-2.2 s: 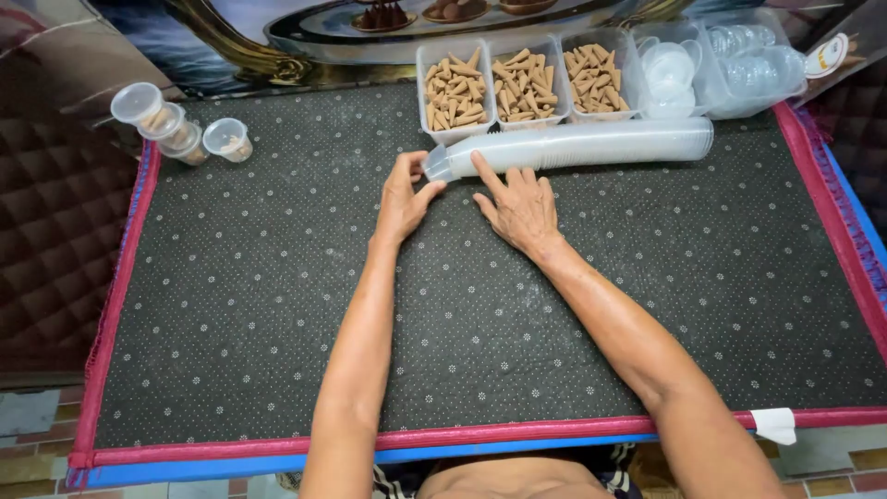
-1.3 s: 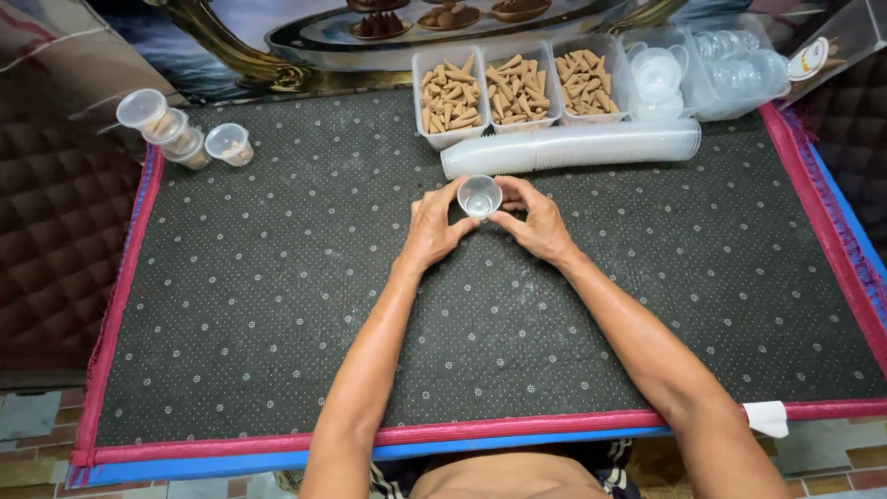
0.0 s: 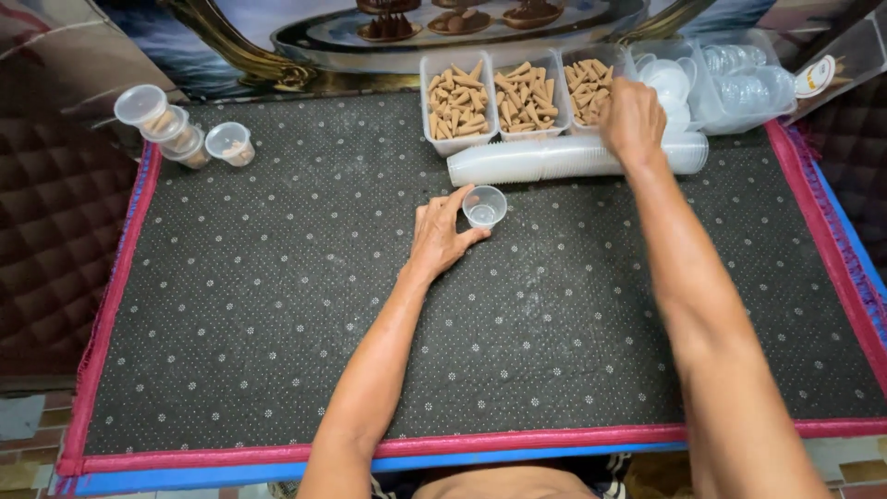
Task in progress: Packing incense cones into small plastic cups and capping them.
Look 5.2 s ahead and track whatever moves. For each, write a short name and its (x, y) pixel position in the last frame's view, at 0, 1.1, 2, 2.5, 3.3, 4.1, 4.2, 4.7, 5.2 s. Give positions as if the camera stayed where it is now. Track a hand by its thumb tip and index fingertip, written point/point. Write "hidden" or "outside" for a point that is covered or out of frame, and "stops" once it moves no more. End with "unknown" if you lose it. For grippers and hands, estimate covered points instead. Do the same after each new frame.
right hand: (616, 99)/(615, 106) (613, 127)/(599, 116) (513, 220)/(507, 183) (500, 227)/(505, 188) (577, 119)/(579, 112) (601, 111)/(592, 97) (602, 110)/(593, 96) (601, 106)/(593, 96) (605, 97)/(604, 85)

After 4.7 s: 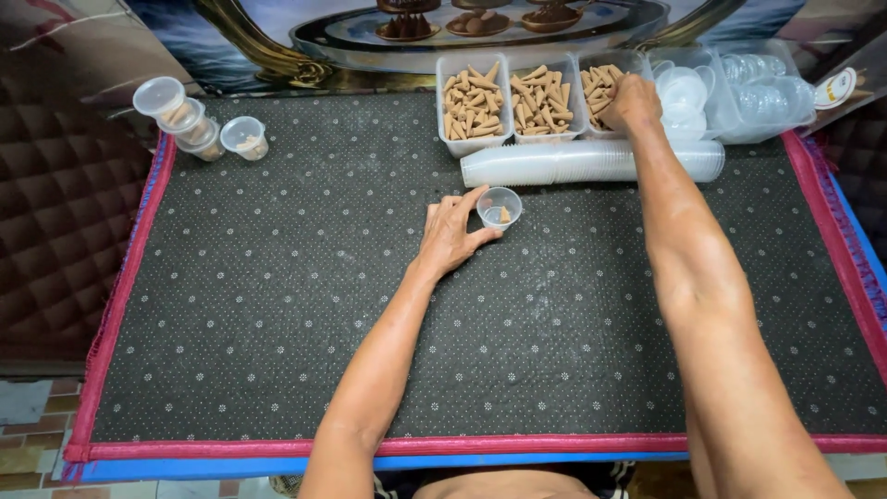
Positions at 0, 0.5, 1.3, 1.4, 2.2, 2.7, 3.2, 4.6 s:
right hand: (617, 112)/(609, 103) (621, 103)/(621, 92) (523, 216)/(517, 187) (519, 217)/(521, 185) (516, 219)/(519, 190) (573, 120)/(563, 102) (577, 118)/(569, 124) (515, 218)/(516, 191)

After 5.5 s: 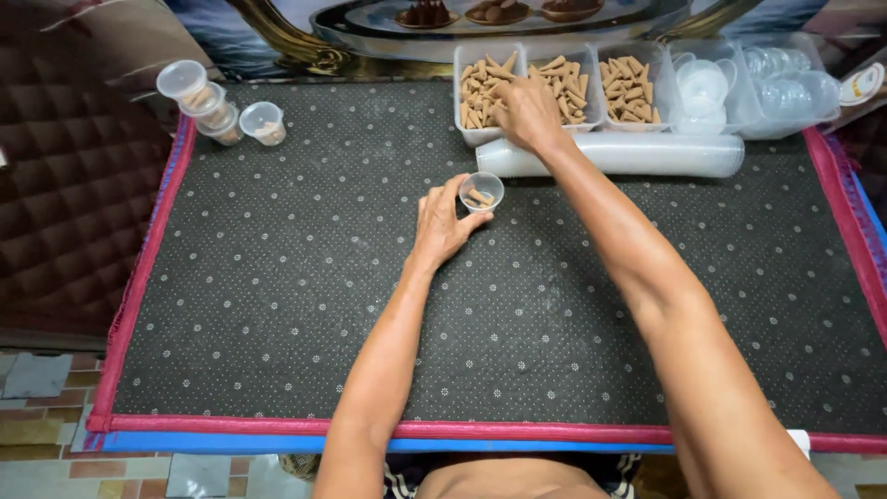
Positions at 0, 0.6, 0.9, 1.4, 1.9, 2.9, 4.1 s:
small clear plastic cup: (481, 193) (483, 192) (488, 196) (511, 195) stops
brown incense cone: hidden (491, 110) (508, 129) (509, 198) stops
left hand: (491, 219)/(469, 177) (492, 219)/(472, 176) (497, 222)/(480, 181) (517, 225)/(502, 180) (512, 224)/(504, 179) (513, 224)/(503, 184) (510, 217)/(502, 179)
right hand: (497, 105)/(499, 101) (489, 110)/(487, 104) (513, 124)/(516, 118) (544, 195)/(537, 170) (524, 219)/(536, 180) (527, 215)/(534, 182) (708, 104)/(720, 101)

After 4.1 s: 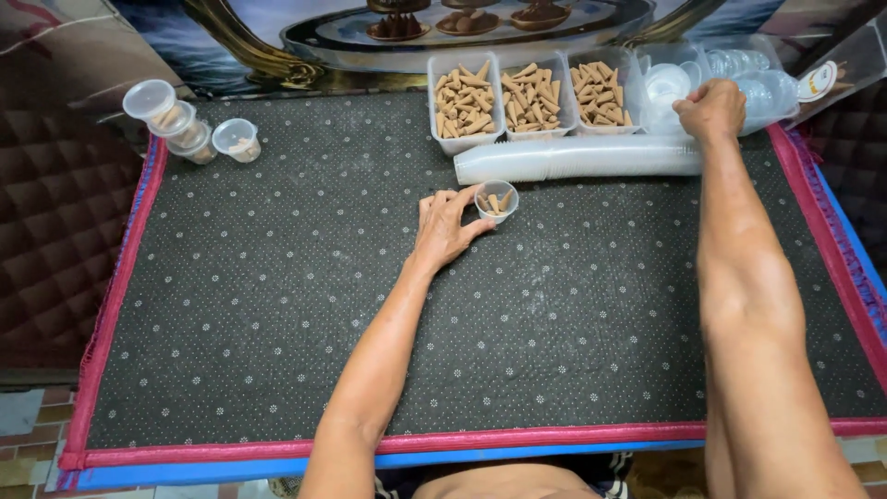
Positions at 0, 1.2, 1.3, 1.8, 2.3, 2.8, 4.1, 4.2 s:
clear round plastic lid: hidden (646, 98) (601, 142) (505, 205) (486, 194) (488, 205) (496, 199) (497, 202)
clear round plastic lid: hidden (649, 98) (604, 142) (510, 203) (506, 191) (699, 73) hidden hidden
left hand: (493, 224)/(483, 187) (497, 235)/(480, 186) (497, 224)/(477, 186) (490, 208)/(494, 199) (467, 195)/(468, 185) (464, 199)/(465, 190) (479, 198)/(476, 182) (483, 199)/(478, 183)
right hand: (678, 106)/(689, 102) (663, 95)/(657, 95) (608, 123)/(605, 121) (529, 188)/(512, 189) (519, 192)/(519, 184) (710, 90)/(726, 71) (509, 188)/(503, 179) (508, 188)/(504, 180)

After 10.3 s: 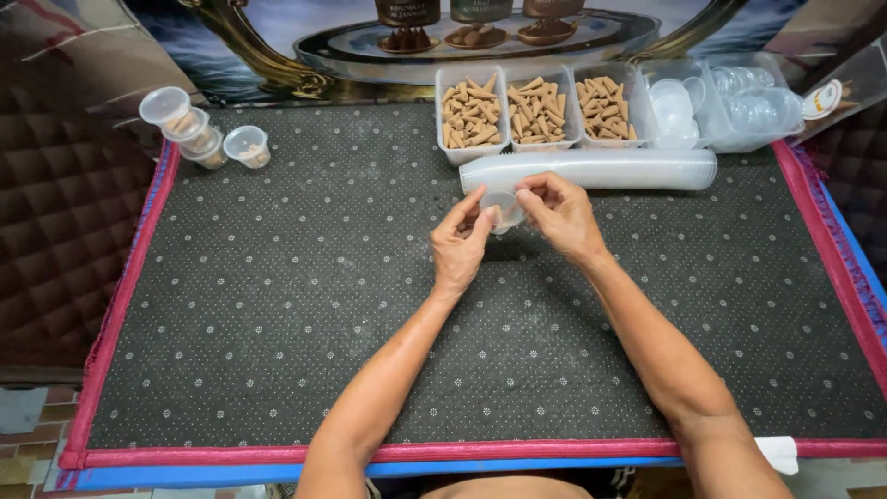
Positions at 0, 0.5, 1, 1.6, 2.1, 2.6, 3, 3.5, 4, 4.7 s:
clear round plastic lid: (500, 207) (500, 205) (502, 204) (501, 203) (498, 205) (500, 204) (496, 205) (500, 203) (498, 203) (550, 164)
left hand: (493, 211)/(480, 185) (489, 212)/(476, 186) (495, 213)/(479, 184) (495, 214)/(478, 184) (487, 210)/(473, 182) (495, 214)/(476, 183) (489, 213)/(472, 182) (495, 214)/(477, 184) (485, 210)/(474, 185) (513, 236)/(482, 188)
right hand: (519, 192)/(519, 187) (513, 199)/(514, 191) (524, 190)/(520, 186) (525, 190)/(522, 183) (515, 195)/(516, 185) (521, 193)/(521, 186) (515, 199)/(513, 191) (521, 189)/(518, 182) (513, 198)/(513, 189) (571, 164)/(571, 156)

